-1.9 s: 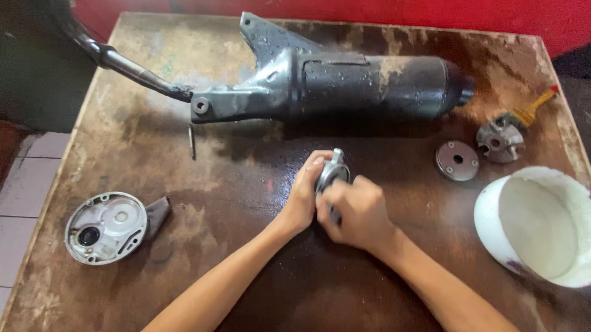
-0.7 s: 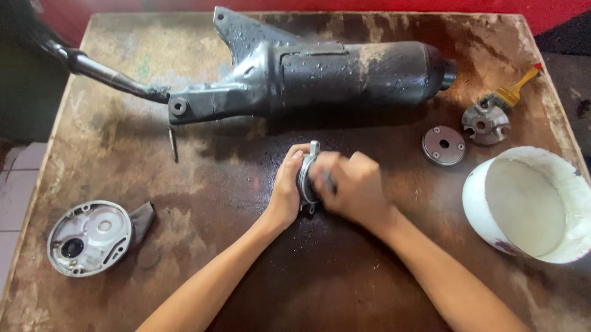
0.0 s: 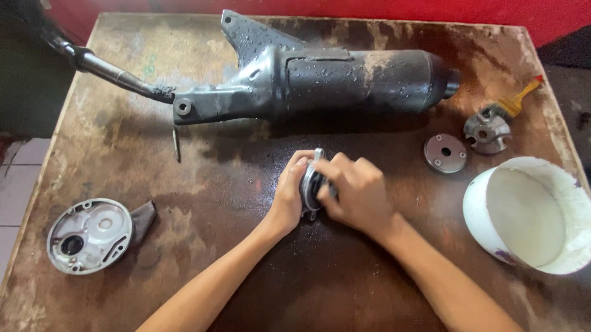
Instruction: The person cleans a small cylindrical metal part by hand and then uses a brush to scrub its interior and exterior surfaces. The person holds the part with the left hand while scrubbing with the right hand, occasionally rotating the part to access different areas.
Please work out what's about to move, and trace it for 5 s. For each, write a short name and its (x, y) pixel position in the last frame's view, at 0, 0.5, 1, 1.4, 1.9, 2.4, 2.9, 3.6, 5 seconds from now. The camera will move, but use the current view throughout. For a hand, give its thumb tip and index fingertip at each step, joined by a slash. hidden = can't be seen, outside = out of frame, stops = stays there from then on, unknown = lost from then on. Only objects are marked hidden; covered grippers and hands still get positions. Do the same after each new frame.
dirty grey rag: (330, 189) (330, 185) (321, 194) (329, 181) (318, 183) (329, 164) (329, 177) (313, 207) (314, 189)
right hand: (319, 181)/(319, 162) (315, 178)/(330, 169) (306, 188)/(317, 181) (313, 176)/(322, 170) (307, 198)/(318, 165) (320, 169)/(330, 156) (318, 173)/(323, 163) (306, 209)/(310, 195) (311, 186)/(314, 178)

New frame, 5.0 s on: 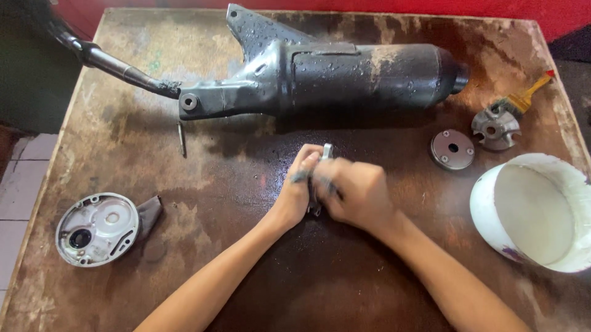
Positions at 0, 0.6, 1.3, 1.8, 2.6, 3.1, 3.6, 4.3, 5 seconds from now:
small round silver metal housing: (319, 177) (319, 185) (316, 170) (304, 170) (295, 159) (305, 158) (287, 152) (295, 110) (383, 150)
dirty grey rag: (319, 183) (334, 164) (309, 197) (319, 196) (312, 177) (323, 169) (323, 169) (319, 108) (200, 111)
left hand: (312, 155)/(327, 158) (313, 157)/(327, 157) (298, 154)/(315, 154) (283, 146)/(307, 145) (271, 139)/(294, 130) (300, 143)/(302, 132) (304, 154)/(283, 132) (312, 119)/(287, 93) (411, 155)/(382, 127)
right hand: (316, 180)/(319, 172) (321, 158)/(328, 147) (306, 201)/(310, 189) (313, 201)/(319, 189) (319, 191)/(308, 160) (312, 190)/(307, 172) (312, 166)/(312, 147) (326, 126)/(316, 108) (582, 74)/(575, 67)

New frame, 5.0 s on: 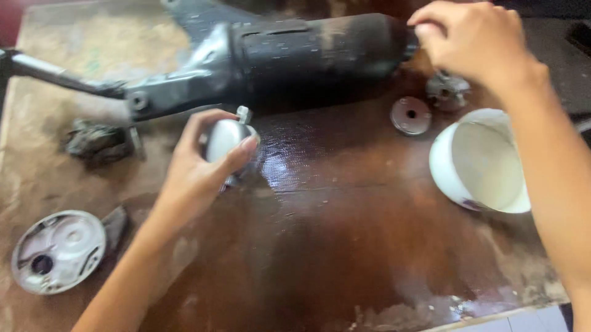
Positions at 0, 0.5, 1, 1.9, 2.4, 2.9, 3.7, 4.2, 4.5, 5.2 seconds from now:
small round silver metal housing: (231, 145) (312, 123) (327, 113) (281, 111) (238, 116) (226, 120) (221, 119) (226, 123) (231, 123) (232, 121)
yellow paintbrush with red tip: (427, 61) (427, 61) (439, 57) (447, 123) (348, 108) (295, 143) (297, 160) (304, 141) (303, 164) (307, 141)
left hand: (254, 146)/(232, 118) (318, 117)/(304, 112) (327, 102)/(329, 109) (277, 97)/(278, 78) (208, 93)/(234, 78) (197, 100)/(221, 87) (192, 101)/(223, 89) (197, 102)/(230, 90) (205, 104)/(232, 90) (210, 101)/(234, 84)
right hand: (423, 29)/(418, 22) (455, 52)/(438, 27) (466, 58)/(462, 41) (423, 107)/(417, 115) (294, 84)/(291, 74) (253, 127)/(248, 107) (242, 140)/(236, 119) (252, 115)/(257, 94) (251, 137)/(253, 119) (260, 112)/(263, 93)

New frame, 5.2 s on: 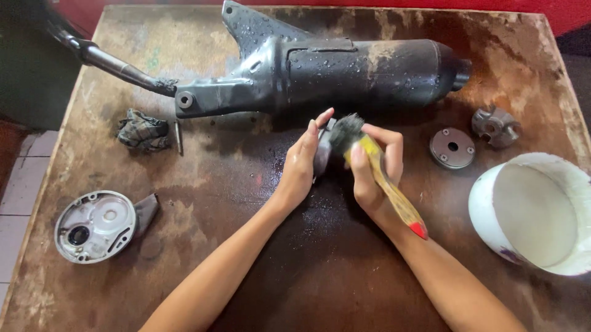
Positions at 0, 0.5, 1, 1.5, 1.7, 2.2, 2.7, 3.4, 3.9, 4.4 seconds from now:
small round silver metal housing: (324, 149) (324, 150) (318, 149) (313, 146) (311, 148) (305, 143) (318, 149) (322, 151) stops
yellow paintbrush with red tip: (380, 175) (374, 183) (375, 178) (374, 185) (372, 197) (372, 198) (369, 204) (373, 197) (382, 186) (385, 182)
left hand: (311, 129)/(332, 114) (311, 128)/(330, 113) (301, 125)/(322, 110) (289, 123)/(321, 113) (283, 120)/(316, 114) (280, 119)/(312, 112) (289, 121)/(323, 115) (302, 129)/(328, 116) (306, 128)/(333, 116) (308, 130)/(337, 120)
right hand: (358, 148)/(364, 130) (350, 157)/(358, 141) (347, 152)/(351, 136) (342, 156)/(345, 142) (340, 172)/(343, 157) (342, 172)/(348, 158) (336, 177)/(339, 163) (345, 167)/(352, 151) (355, 153)/(356, 140) (361, 152)/(362, 136)

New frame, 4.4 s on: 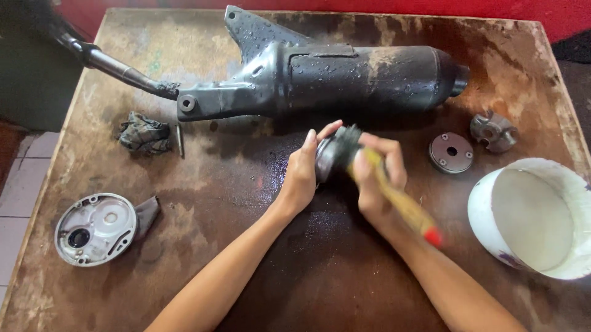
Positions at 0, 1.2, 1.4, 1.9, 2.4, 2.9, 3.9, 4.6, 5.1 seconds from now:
yellow paintbrush with red tip: (386, 186) (395, 196) (395, 199) (395, 195) (383, 207) (388, 204) (398, 173) (379, 207) (382, 208)
left hand: (310, 134)/(339, 125) (317, 139)/(338, 127) (319, 137)/(339, 125) (320, 143)/(339, 130) (317, 144)/(338, 133) (315, 141)/(338, 132) (313, 143)/(336, 134) (308, 139)/(332, 128) (308, 140)/(335, 132)
right hand: (363, 156)/(363, 140) (358, 164)/(354, 154) (356, 169)/(350, 156) (357, 163)/(354, 152) (352, 166)/(354, 154) (357, 161)/(354, 148) (371, 145)/(368, 135) (348, 172)/(350, 159) (346, 181)/(347, 165)

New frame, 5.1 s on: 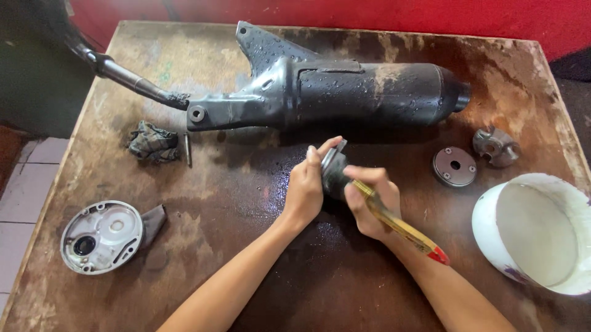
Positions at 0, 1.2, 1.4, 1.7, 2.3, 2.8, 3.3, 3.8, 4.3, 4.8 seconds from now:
small round silver metal housing: (333, 168) (335, 167) (333, 168) (328, 167) (325, 160) (323, 162) (323, 163) (329, 165) stops
yellow paintbrush with red tip: (387, 216) (396, 196) (391, 211) (376, 222) (387, 197) (391, 204) (385, 218) (378, 229) (373, 221) (385, 201)
left hand: (314, 147)/(340, 139) (316, 147)/(343, 143) (315, 146)/(342, 142) (304, 146)/(337, 137) (303, 142)/(331, 139) (298, 142)/(323, 137) (305, 143)/(326, 144) (314, 145)/(332, 134) (303, 141)/(336, 140) (310, 145)/(339, 143)
right hand: (352, 188)/(353, 172) (356, 171)/(354, 163) (353, 185)/(351, 173) (336, 196)/(336, 182) (354, 165)/(353, 153) (349, 179)/(348, 177) (346, 193)/(344, 181) (340, 199)/(339, 189) (334, 195)/(333, 182) (355, 167)/(360, 153)

